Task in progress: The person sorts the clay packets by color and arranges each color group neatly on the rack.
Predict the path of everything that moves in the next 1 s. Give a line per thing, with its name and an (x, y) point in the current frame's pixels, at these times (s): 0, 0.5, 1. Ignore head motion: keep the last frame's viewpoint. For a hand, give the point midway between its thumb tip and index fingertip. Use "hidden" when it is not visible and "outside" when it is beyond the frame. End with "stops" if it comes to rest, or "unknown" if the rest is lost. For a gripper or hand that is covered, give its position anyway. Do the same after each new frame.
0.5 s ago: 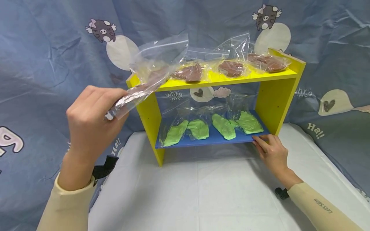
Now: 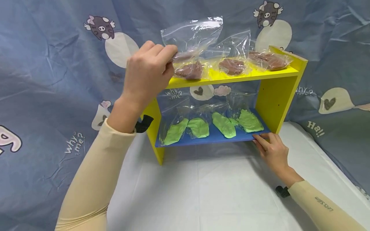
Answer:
clear zip bag of brown clay: (188, 45) (205, 49) (211, 50)
left hand: (165, 58) (203, 55) (212, 69)

